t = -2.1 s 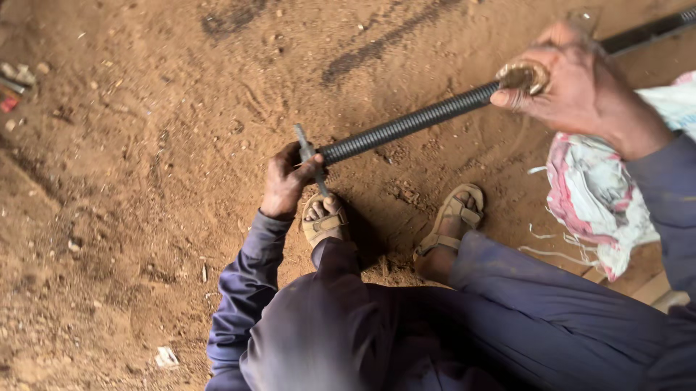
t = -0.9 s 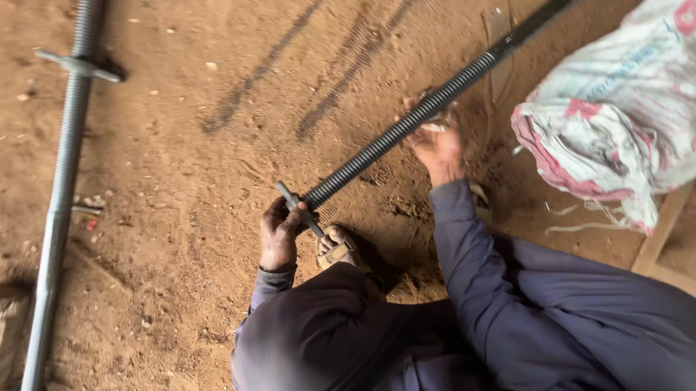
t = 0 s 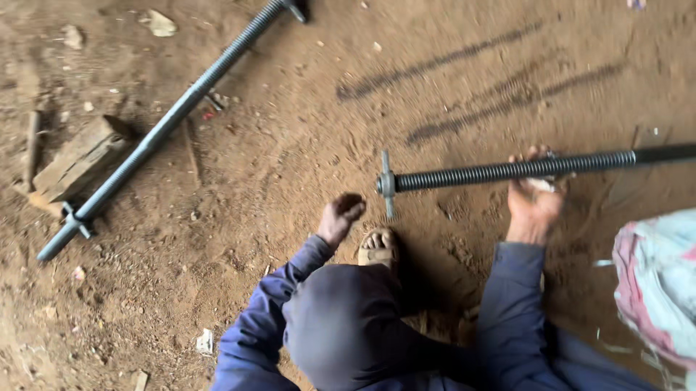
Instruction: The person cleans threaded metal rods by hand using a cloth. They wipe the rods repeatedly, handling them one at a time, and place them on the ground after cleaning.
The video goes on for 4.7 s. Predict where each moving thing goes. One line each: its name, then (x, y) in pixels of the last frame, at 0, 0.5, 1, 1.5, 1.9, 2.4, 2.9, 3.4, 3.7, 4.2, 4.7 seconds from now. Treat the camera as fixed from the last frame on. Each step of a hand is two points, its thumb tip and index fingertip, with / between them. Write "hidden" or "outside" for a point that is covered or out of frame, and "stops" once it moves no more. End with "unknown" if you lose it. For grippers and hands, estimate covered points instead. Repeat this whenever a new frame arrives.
dark threaded metal rod: (609, 161) (633, 158) (631, 156) (621, 160) (616, 162) (616, 161) (620, 159) (623, 160) stops
left hand: (363, 208)/(361, 199) (376, 161)/(380, 157) (362, 244)/(359, 219) (379, 224)/(386, 195) (352, 218)/(348, 186) (387, 219)/(383, 172) (373, 237)/(372, 210) (387, 224)/(407, 202) (361, 219)/(370, 191) (402, 199)/(389, 157) (370, 236)/(370, 201)
right hand: (572, 170)/(556, 155) (590, 187)/(552, 153) (586, 187)/(544, 150) (588, 185)/(547, 152) (589, 188)/(549, 155) (593, 188)/(554, 157) (591, 184)/(554, 159) (591, 186)/(551, 157) (592, 183)/(555, 159) (591, 184)/(553, 156) (587, 186)/(548, 157)

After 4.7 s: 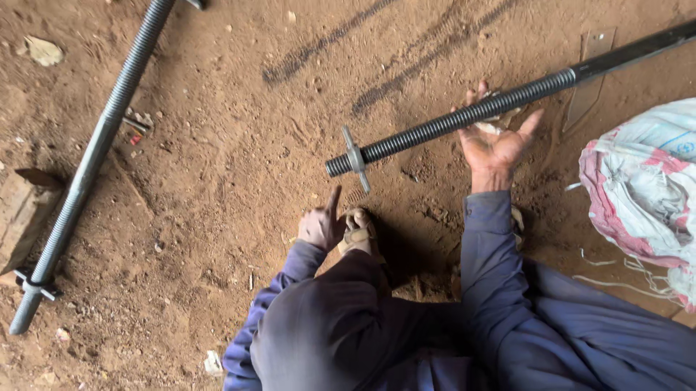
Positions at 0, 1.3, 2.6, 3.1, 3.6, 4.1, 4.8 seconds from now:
dark threaded metal rod: (582, 73) (579, 73) (583, 67) (587, 67) (585, 66) (584, 69) (594, 63)
grey metal wing nut: (356, 160) (359, 156) (371, 146) (372, 149) (378, 145) (382, 147) (387, 141)
left hand: (344, 217)/(335, 182) (369, 185)/(348, 137) (337, 219)/(330, 200) (370, 180)/(350, 128) (342, 223)/(333, 198) (379, 180)/(356, 127) (357, 222)/(348, 209)

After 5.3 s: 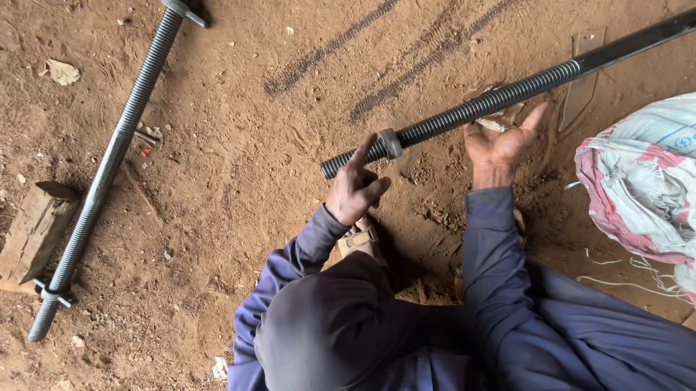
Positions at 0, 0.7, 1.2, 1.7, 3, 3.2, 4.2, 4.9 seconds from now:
dark threaded metal rod: (587, 64) (595, 69) (593, 64) (605, 56) (602, 34) (582, 20) outside outside
grey metal wing nut: (390, 143) (404, 151) (410, 143) (410, 135) (430, 104) (409, 83) (404, 57) (404, 57)
small crumpled stained rag: (496, 119) (497, 129) (491, 122) (491, 120) (493, 105) (501, 109) (427, 99) (448, 101)
left hand: (383, 183)/(366, 131) (368, 238)/(367, 225) (397, 205)/(393, 158) (404, 174)/(385, 112) (382, 250)/(382, 228) (390, 253)/(390, 226) outside outside
right hand: (547, 106)/(508, 95) (555, 105)/(515, 93) (554, 105)/(508, 94) (550, 102)/(498, 86) (535, 89)/(504, 88) (536, 104)/(511, 115) (444, 100)/(441, 122) (457, 105)/(472, 108)

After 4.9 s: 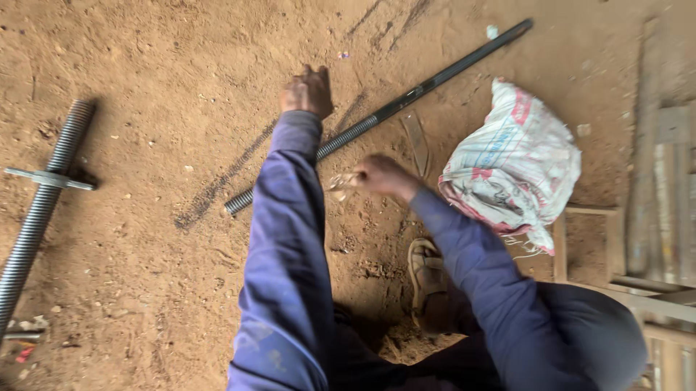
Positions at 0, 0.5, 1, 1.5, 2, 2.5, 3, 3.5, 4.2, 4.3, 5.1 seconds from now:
small crumpled stained rag: (344, 184) (379, 165) (353, 123) (331, 139) (349, 144) (340, 147) (337, 151) (332, 154) stops
left hand: (318, 88)/(318, 78) (300, 104)/(299, 99) (216, 67)/(198, 47) (255, 79)/(249, 66) (254, 96)/(249, 84) (265, 80)/(266, 74) (258, 82)/(258, 80) (241, 88)/(241, 84) (235, 89)/(235, 85) stops
right hand: (351, 184)/(362, 182) (385, 151)/(391, 148) (356, 110)/(359, 104) (333, 132)/(331, 123) (354, 132)/(359, 131) (349, 134)/(354, 136) (344, 137)/(351, 139) (341, 141)/(349, 142) (332, 145)/(341, 146) stops

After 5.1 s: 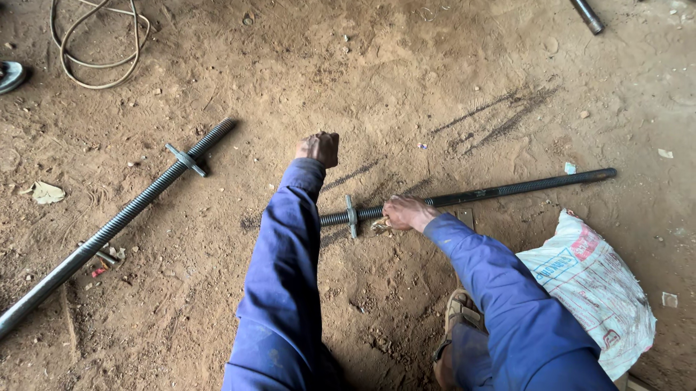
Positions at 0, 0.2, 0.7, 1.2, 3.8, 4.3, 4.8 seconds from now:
small crumpled stained rag: (381, 224) (381, 223) (405, 206) (406, 204) (428, 210) (425, 211) (458, 196)
right hand: (391, 212)/(397, 219) (388, 213)/(397, 218) (415, 201)/(427, 207) (417, 202)/(421, 200) (434, 210)/(436, 204) (432, 210)/(436, 208) (467, 195)/(473, 189)

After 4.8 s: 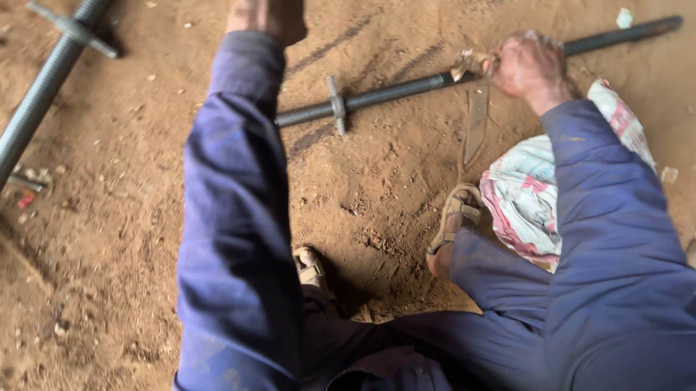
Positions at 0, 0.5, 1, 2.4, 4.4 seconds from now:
dark threaded metal rod: (489, 68) (489, 68) (493, 62) (382, 138) (293, 168)
grey metal wing nut: (338, 105) (338, 105) (338, 105) (178, 235) (64, 324)
small crumpled stained rag: (474, 64) (483, 67) (473, 75) hidden (318, 150)
left hand: (292, 6)/(291, 4) (328, 50)/(324, 15) (359, 71)/(361, 36) outside (303, 62)/(285, 39)
right hand: (487, 63)/(495, 52) (500, 83)/(505, 61) (488, 79)/(477, 51) (379, 167)/(375, 151) (377, 156)/(364, 123)

